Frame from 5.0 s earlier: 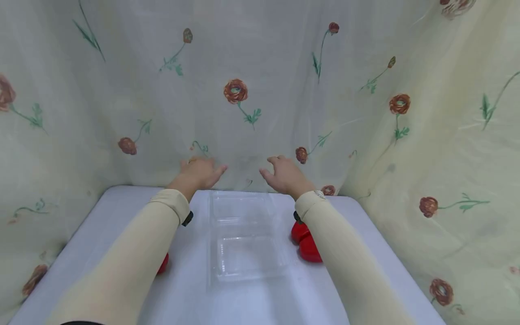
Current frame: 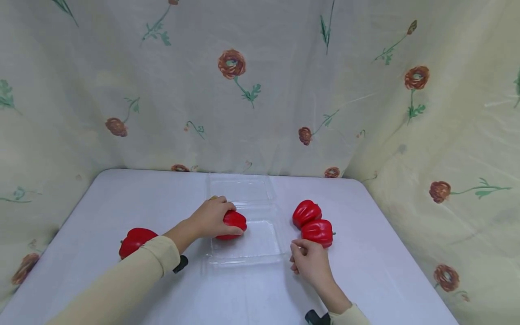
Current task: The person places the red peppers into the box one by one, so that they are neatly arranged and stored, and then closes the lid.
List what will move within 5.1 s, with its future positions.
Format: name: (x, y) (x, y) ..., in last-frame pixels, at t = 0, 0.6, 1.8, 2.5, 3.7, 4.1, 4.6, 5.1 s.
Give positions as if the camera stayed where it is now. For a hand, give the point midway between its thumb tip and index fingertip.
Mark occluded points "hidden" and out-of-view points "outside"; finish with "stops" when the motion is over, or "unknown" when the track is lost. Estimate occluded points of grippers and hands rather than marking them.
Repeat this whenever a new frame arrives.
red bell pepper: (230, 225) (228, 223) (223, 216) stops
red bell pepper: (139, 244) (139, 244) (139, 244) (135, 244) (157, 230) (174, 222) (193, 221) (209, 222)
left hand: (245, 218) (242, 214) (183, 214) (162, 234) (180, 226) (196, 220) (214, 219) (229, 221)

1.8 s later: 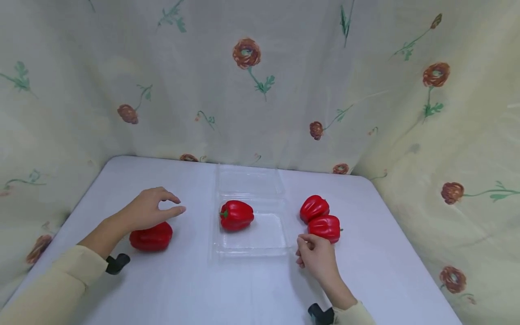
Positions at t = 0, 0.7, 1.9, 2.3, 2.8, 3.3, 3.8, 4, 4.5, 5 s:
red bell pepper: (151, 236) (151, 233) (172, 221) (190, 214) (208, 214) (223, 216) (237, 222) (241, 225) (242, 229) (240, 230)
left hand: (193, 204) (173, 223) (190, 216) (207, 211) (224, 212) (239, 214) (251, 220) (255, 222) (256, 227) (253, 227)

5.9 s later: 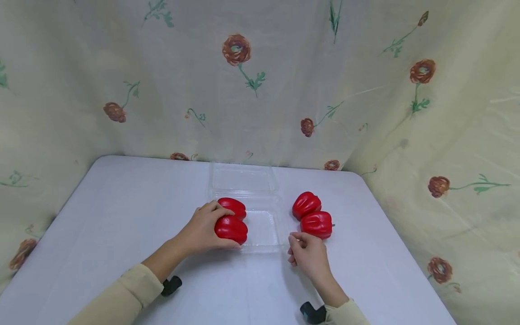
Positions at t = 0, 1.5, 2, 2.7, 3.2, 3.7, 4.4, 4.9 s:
red bell pepper: (316, 225) (316, 225) (316, 225) (315, 225) (316, 225) (321, 222) (300, 207) (279, 205)
left hand: (244, 225) (216, 215) (196, 215) (208, 226) (218, 231) stops
right hand: (292, 232) (332, 216) (322, 217) (316, 218) (318, 219) (323, 215) (305, 202) (284, 201)

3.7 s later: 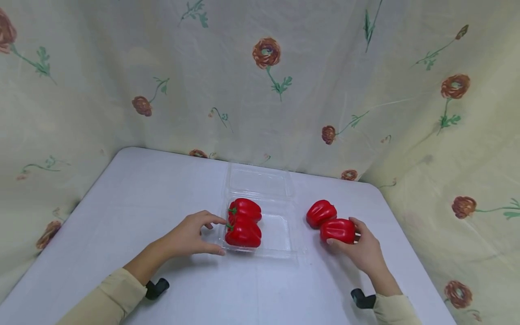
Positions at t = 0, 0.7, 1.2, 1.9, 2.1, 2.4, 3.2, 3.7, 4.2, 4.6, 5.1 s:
red bell pepper: (338, 231) (318, 215) (297, 211) (285, 211) (280, 212) (278, 214) stops
right hand: (340, 224) (323, 210) (302, 207) (290, 206) (287, 208) (284, 209) (287, 209) (295, 206) (313, 202) (321, 206) (320, 212)

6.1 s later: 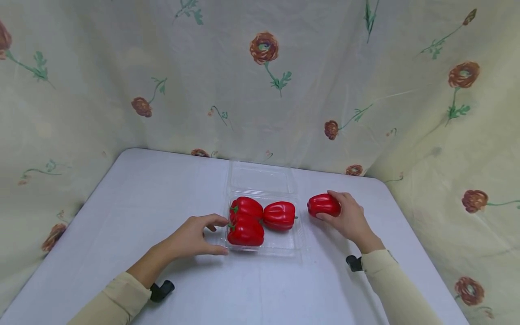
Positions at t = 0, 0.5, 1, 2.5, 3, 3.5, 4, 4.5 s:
red bell pepper: (324, 206) (313, 206) (299, 217) (282, 231) stops
right hand: (325, 201) (314, 202) (300, 211) (285, 226) stops

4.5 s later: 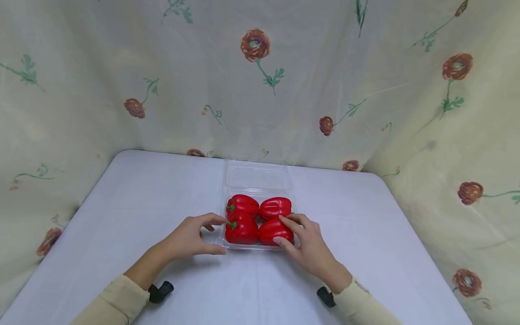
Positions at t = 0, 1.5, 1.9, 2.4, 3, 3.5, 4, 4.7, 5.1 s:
left hand: (236, 231) (235, 193) (233, 186) (235, 184) (234, 182) (233, 177) (236, 175) (234, 179) (233, 187)
right hand: (282, 225) (302, 187) (300, 184) (300, 185) (297, 186) (300, 185) (302, 184) (301, 188) (301, 195)

